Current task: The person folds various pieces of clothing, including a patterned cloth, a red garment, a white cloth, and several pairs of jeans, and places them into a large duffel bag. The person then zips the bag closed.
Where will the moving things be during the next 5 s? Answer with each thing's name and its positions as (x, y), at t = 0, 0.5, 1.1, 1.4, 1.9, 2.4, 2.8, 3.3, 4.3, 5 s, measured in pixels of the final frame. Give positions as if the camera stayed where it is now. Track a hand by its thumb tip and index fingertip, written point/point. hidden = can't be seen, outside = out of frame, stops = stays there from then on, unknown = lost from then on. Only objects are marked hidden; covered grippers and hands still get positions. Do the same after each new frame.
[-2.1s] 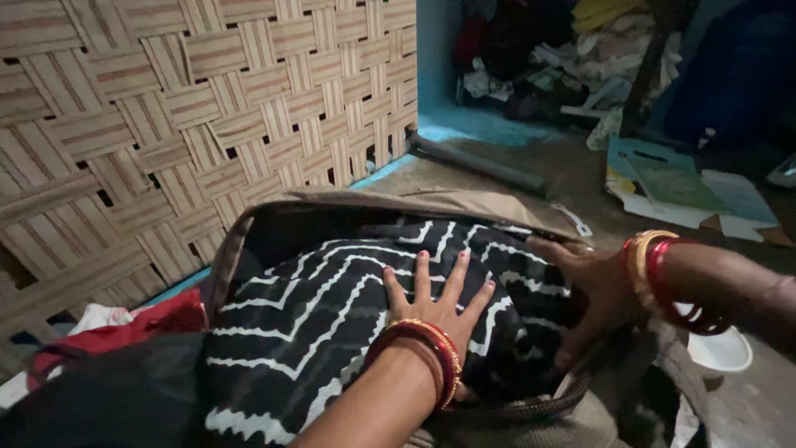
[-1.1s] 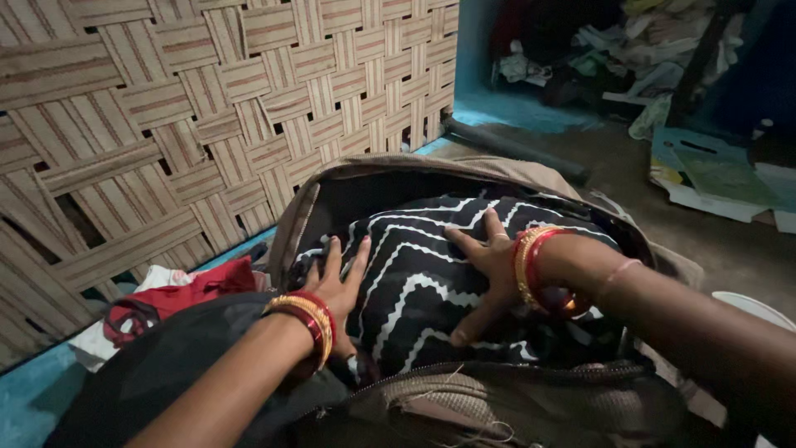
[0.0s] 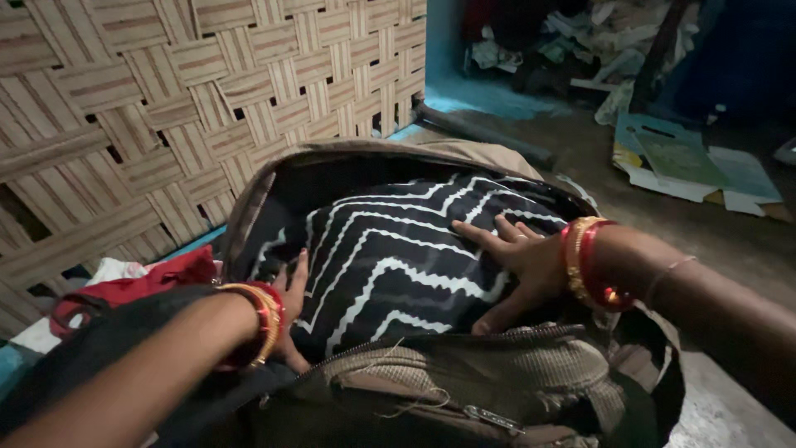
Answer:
black cloth with white zigzag pattern: (404, 259) (417, 250) (415, 278) (408, 270) (390, 267) (388, 268) (389, 269) (398, 257) (412, 252) (412, 252)
left hand: (315, 375)/(305, 249) (314, 276)/(320, 180) (496, 292)/(451, 186) (510, 295)/(459, 182) (537, 349)/(491, 209) (530, 349)/(496, 208) (527, 345)/(490, 208) (495, 257)/(480, 211) (196, 284)/(216, 181) (70, 337)/(63, 305)
right hand: (485, 333)/(456, 224) (496, 338)/(450, 222) (518, 254)/(513, 198) (520, 252)/(512, 196) (507, 235)/(501, 187) (494, 197)/(518, 169) (486, 192)/(506, 194) (490, 261)/(487, 228) (205, 285)/(174, 182) (205, 364)/(221, 360)

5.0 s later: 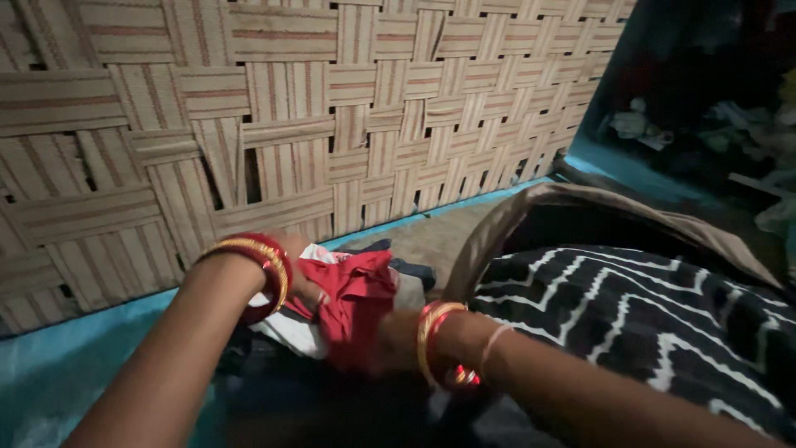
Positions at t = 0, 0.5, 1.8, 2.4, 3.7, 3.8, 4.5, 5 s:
red garment with gray trim: (351, 299) (329, 288) (374, 211) (537, 256) (535, 212) (534, 211) (543, 214) (692, 245)
left hand: (314, 310)/(296, 275) (296, 311)/(261, 261) (362, 187)/(356, 135) (503, 181)/(486, 151) (453, 105)/(450, 114) (450, 106)/(439, 118) (416, 149)/(393, 133) (540, 188)/(521, 48)
right hand: (384, 368)/(392, 367) (314, 338)/(336, 272) (362, 128)/(361, 156) (538, 133)/(522, 132) (592, 122)/(579, 109) (595, 135)/(582, 122) (609, 147)/(589, 125) (611, 174)/(574, 171)

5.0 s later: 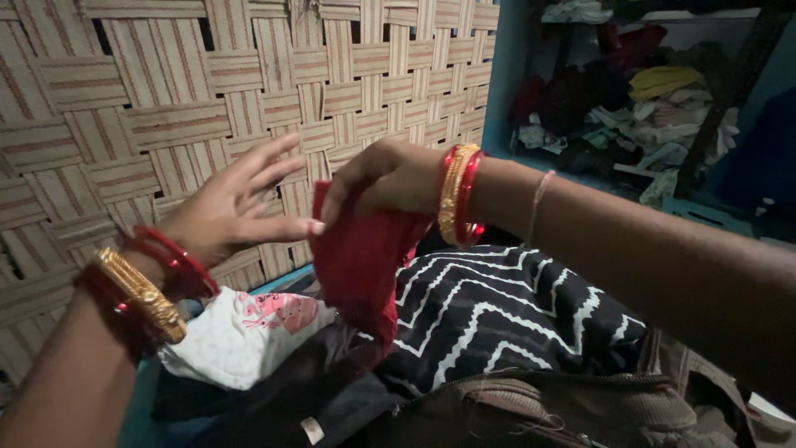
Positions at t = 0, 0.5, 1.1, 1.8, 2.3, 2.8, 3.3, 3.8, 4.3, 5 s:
red garment with gray trim: (363, 255) (348, 250) (429, 308) (426, 341) (420, 335) (438, 327) stops
white garment with pink print: (249, 333) (249, 333) (249, 333) (249, 333) (249, 333) (249, 333) (202, 361) (188, 328) (124, 310) (300, 233)
left hand: (308, 233)/(291, 138) (319, 221)/(297, 198) (384, 310)/(375, 322) (406, 356)/(382, 306) (365, 339)/(362, 312) (232, 286)/(233, 267) (177, 372)/(153, 369) (177, 288)/(179, 271) (91, 195)/(124, 191) (181, 184)/(218, 182)
right hand: (358, 213)/(334, 216) (394, 197)/(378, 184) (462, 255)/(444, 258) (428, 359)/(410, 305) (450, 354)/(418, 335) (292, 280)/(277, 234) (207, 362)/(206, 316) (205, 312)/(165, 257) (228, 286)/(223, 248) (358, 137)/(354, 152)

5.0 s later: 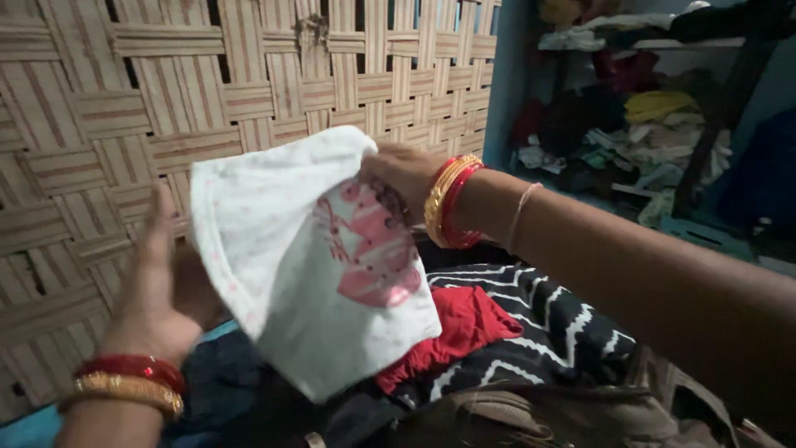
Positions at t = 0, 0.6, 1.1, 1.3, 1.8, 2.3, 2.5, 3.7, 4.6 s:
white garment with pink print: (317, 255) (358, 296) (404, 292) (428, 303) (451, 341) (447, 337) (448, 334) (432, 349) (418, 341)
dark navy jeans: (236, 373) (236, 373) (236, 373) (236, 373) (236, 373) (236, 373) (236, 373) (236, 373) (220, 382)
left hand: (215, 212)/(243, 210) (299, 256)/(273, 215) (353, 288)/(351, 232) (346, 282)/(338, 262) (400, 329)/(375, 301) (401, 356)/(393, 324) (391, 341)/(372, 306) (425, 328)/(396, 292) (211, 397)/(193, 388)
right hand: (366, 169)/(363, 182) (438, 279)/(407, 273) (438, 241)/(419, 202) (468, 238)/(454, 215) (475, 302)/(488, 285) (473, 302)/(473, 264) (473, 270)/(482, 231) (440, 345)/(430, 307) (230, 402)/(232, 343)

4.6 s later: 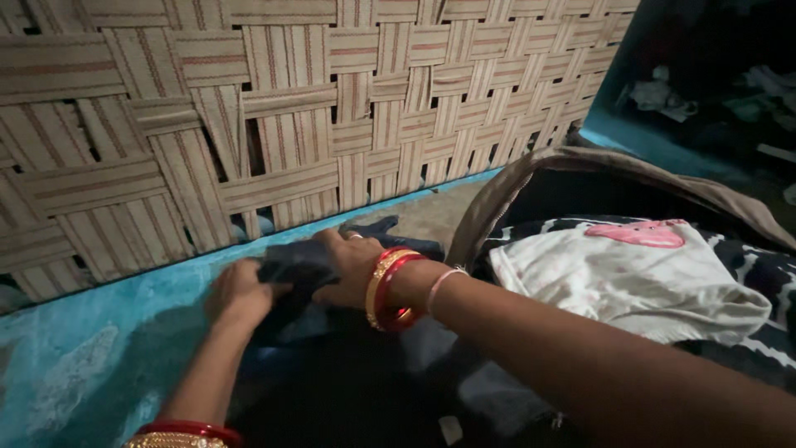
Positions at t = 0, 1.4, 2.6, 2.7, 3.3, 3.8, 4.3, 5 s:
dark navy jeans: (308, 276) (423, 184) (500, 138) (473, 166) (409, 188) (413, 200) (533, 189) (764, 168)
left hand: (285, 285)/(265, 270) outside (513, 36)/(491, 57) (492, 23)/(489, 60) (407, 37)/(410, 64) (445, 64)/outside (588, 80)/(537, 4) outside
right hand: (317, 300)/(319, 234) (445, 10)/outside outside/(521, 26) (546, 61)/(540, 84) (496, 110)/(490, 165) (494, 115)/(497, 131) (629, 18)/(544, 55) outside

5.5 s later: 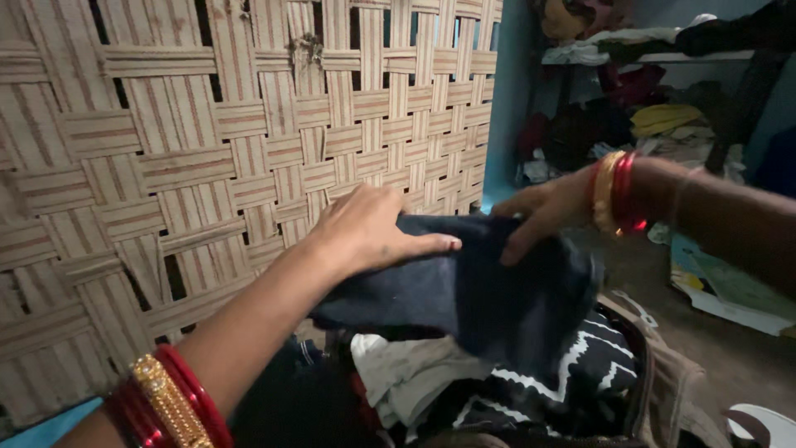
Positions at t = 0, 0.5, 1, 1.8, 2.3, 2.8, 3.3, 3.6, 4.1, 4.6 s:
dark navy jeans: (466, 286) (452, 314) (459, 311) (461, 318) (448, 317) (446, 299) stops
dark teal garment: (267, 392) (267, 392) (267, 392) (267, 392) (267, 392) (267, 392) (166, 413) (164, 410) (78, 337) (230, 276)
left hand: (454, 250)/(405, 231) (429, 308)/(393, 294) (445, 311)/(405, 305) (424, 327)/(383, 314) (413, 342)/(376, 314) (192, 315)/(175, 279) (166, 415)/(150, 409) (167, 422)/(159, 425) (87, 278)/(114, 280) (171, 206)/(218, 189)
right hand: (505, 261)/(500, 211) (476, 301)/(495, 294) (486, 283)/(495, 275) (505, 304)/(541, 292) (502, 316)/(513, 267) (260, 298)/(263, 254) (197, 409)/(202, 353) (186, 423)/(195, 366) (183, 323)/(234, 281) (337, 181)/(349, 217)

